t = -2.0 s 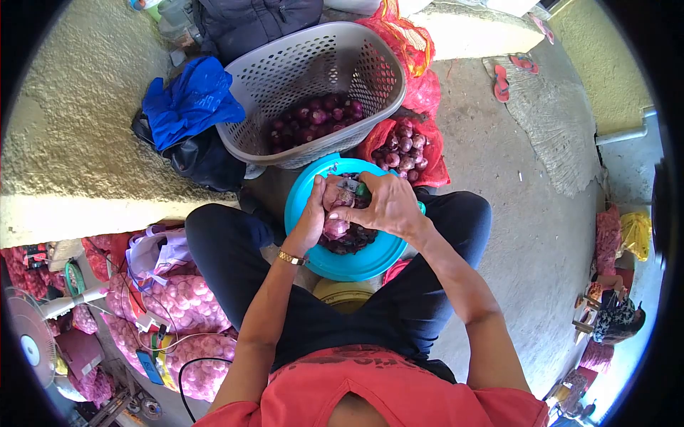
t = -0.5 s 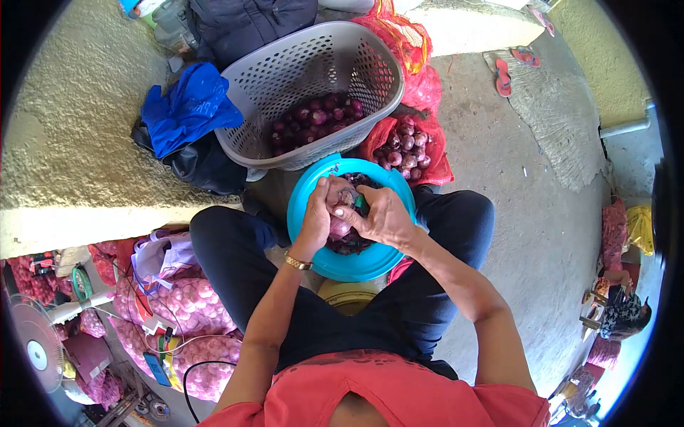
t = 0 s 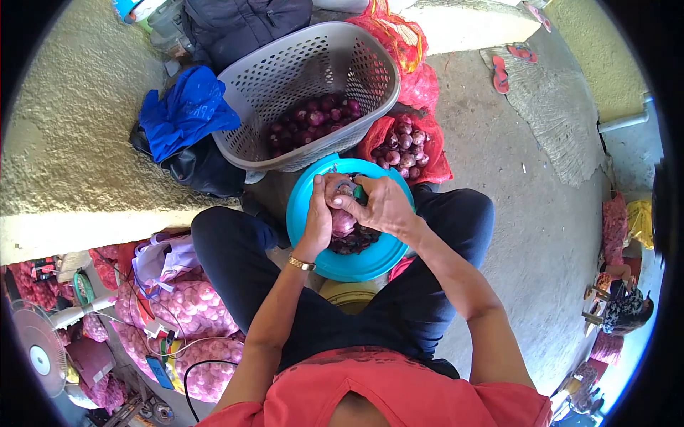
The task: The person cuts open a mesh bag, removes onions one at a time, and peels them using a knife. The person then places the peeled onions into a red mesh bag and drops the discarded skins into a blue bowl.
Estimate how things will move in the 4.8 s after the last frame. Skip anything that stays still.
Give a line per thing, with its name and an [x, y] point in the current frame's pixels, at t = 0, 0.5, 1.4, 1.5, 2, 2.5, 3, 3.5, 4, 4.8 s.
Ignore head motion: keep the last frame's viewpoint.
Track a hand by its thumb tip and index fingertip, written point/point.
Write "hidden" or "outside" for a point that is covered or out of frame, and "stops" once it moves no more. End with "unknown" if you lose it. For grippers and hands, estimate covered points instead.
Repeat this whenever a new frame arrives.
green-handled knife: [358, 192] [354, 190] [360, 190] [359, 191] [378, 202] [362, 195] [360, 197] [358, 200] [384, 195] [409, 168]
red onion: [338, 190] [335, 184] [331, 185] [331, 186] [321, 187] [308, 180] [307, 177] [305, 180] [331, 179] [416, 157]
red onion: [341, 221] [342, 216] [339, 222] [338, 221] [323, 224] [323, 209] [331, 199] [325, 201] [366, 171] [412, 151]
left hand: [317, 174]/[349, 179] [310, 178]/[337, 165] [333, 195]/[329, 168] [337, 197]/[329, 168] [299, 181]/[326, 172] [287, 176]/[315, 174] [287, 175]/[315, 166] [282, 179]/[319, 170] [318, 177]/[333, 174] [420, 156]/[416, 150]
right hand: [335, 204]/[357, 192] [332, 195]/[350, 193] [338, 193]/[359, 200] [339, 192]/[354, 207] [359, 218]/[385, 206] [337, 221]/[345, 186] [330, 214]/[337, 186] [332, 210]/[337, 202] [373, 170]/[371, 172] [407, 149]/[404, 157]

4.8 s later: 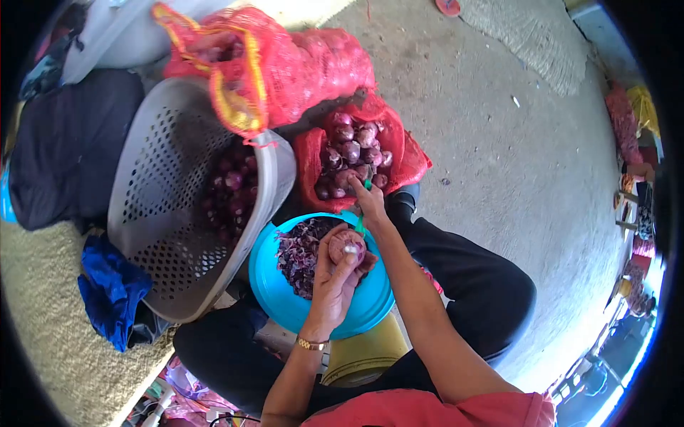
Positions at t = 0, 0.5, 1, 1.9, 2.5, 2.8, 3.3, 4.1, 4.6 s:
green-handled knife: [364, 200] [365, 185] [315, 252] [220, 397] [237, 393] [237, 399] [273, 371] [255, 371] [244, 356]
red onion: [346, 248] [342, 201] [256, 342] [211, 393] [204, 379] [215, 381] [219, 372] [227, 367] [226, 376]
left hand: [349, 252]/[345, 227] [342, 200]/[340, 186] [246, 352]/[246, 321] [178, 391]/[200, 378] [174, 375]/[201, 367] [186, 371]/[208, 376] [189, 367]/[208, 361] [204, 367]/[226, 356] [208, 384]/[221, 360]
right hand: [351, 176]/[353, 185] [353, 165]/[355, 175] [311, 244]/[306, 258] [230, 413]/[219, 390] [242, 405]/[234, 389] [232, 404]/[216, 396] [276, 387]/[259, 369] [235, 371]/[222, 363] [228, 359]/[224, 350]

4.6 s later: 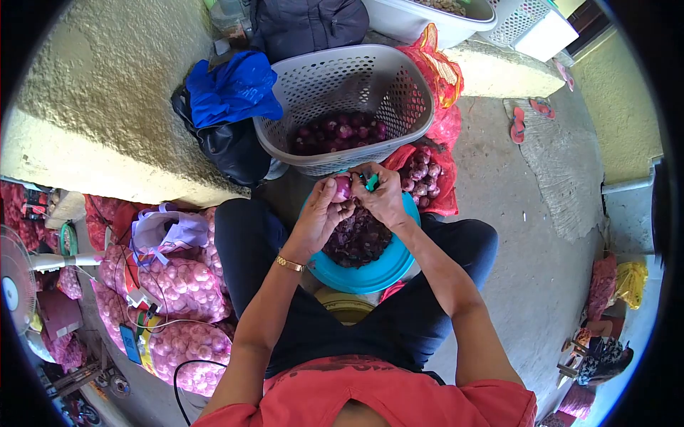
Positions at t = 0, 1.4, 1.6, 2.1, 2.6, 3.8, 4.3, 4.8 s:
green-handled knife: [372, 183] [375, 196] [376, 196] [383, 191] [374, 187] [374, 186] [391, 199] [389, 211]
left hand: [326, 180]/[342, 179] [352, 204]/[337, 174] [351, 203]/[336, 174] [339, 195]/[334, 168] [347, 197]/[342, 170] [355, 199]/[341, 170] [320, 178]/[331, 174] [325, 184]/[333, 177]
right hand: [353, 179]/[353, 173] [361, 193]/[353, 177] [363, 190]/[355, 176] [369, 183]/[364, 176] [361, 184]/[357, 169] [354, 181]/[356, 176] [374, 182]/[377, 184] [374, 203]/[382, 193]

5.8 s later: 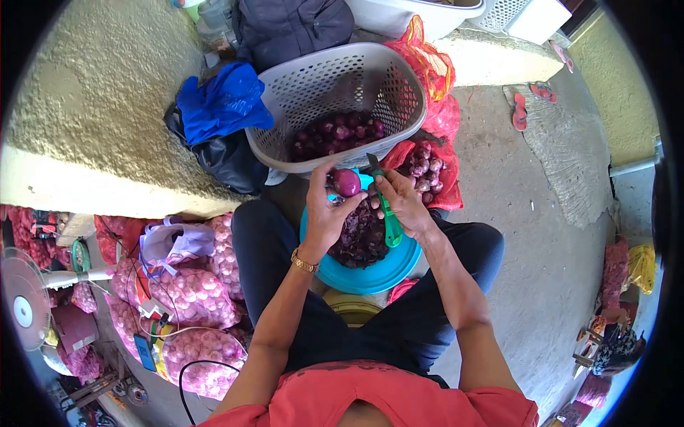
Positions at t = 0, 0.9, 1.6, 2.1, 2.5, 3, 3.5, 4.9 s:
green-handled knife: [384, 200] [451, 160] [465, 161] [361, 237] [357, 229] [362, 230] [366, 228] [405, 214]
red onion: hidden [411, 166] [413, 177] [329, 237] [331, 228] [334, 215] [343, 215] [333, 213]
left hand: [359, 192]/[340, 164] [426, 178]/[424, 167] [416, 188]/[415, 166] [307, 234]/[332, 214] [301, 214]/[342, 214] [333, 215]/[332, 199] [353, 213]/[339, 200] [333, 205]/[338, 206]
right hand: [376, 179]/[368, 182] [450, 155]/[445, 159] [464, 160]/[460, 168] [338, 252]/[356, 232] [336, 252]/[356, 220] [363, 241]/[368, 237] [367, 241]/[370, 235] [389, 217]/[396, 208]

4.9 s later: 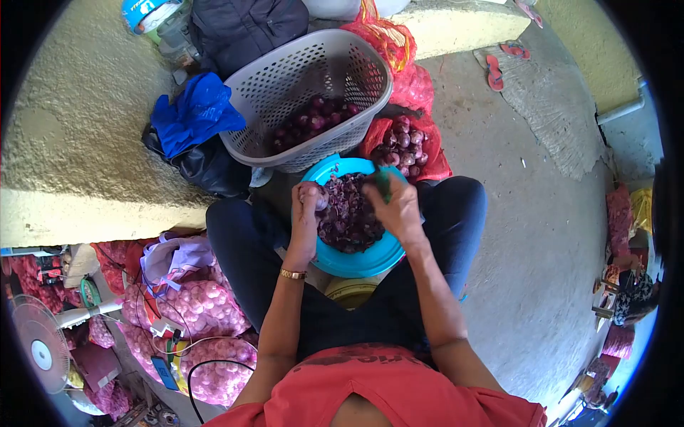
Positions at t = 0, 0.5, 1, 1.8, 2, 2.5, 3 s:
green-handled knife: [384, 184] [362, 190] [345, 192] [338, 179] [340, 181] [342, 187] [339, 187]
red onion: [312, 196] [321, 196] [315, 197] [320, 185] stops
left hand: [310, 188]/[316, 189] [305, 183]/[325, 186] [296, 180]/[317, 177] [296, 165]/[320, 167] [300, 166]/[323, 168] [304, 177]/[323, 175] [295, 165]/[323, 164]
right hand: [368, 190]/[373, 180] [341, 196]/[346, 195] [342, 197]/[346, 190] [315, 203]/[336, 171] [318, 204]/[339, 175] [326, 208]/[348, 186] [323, 200]/[346, 188]

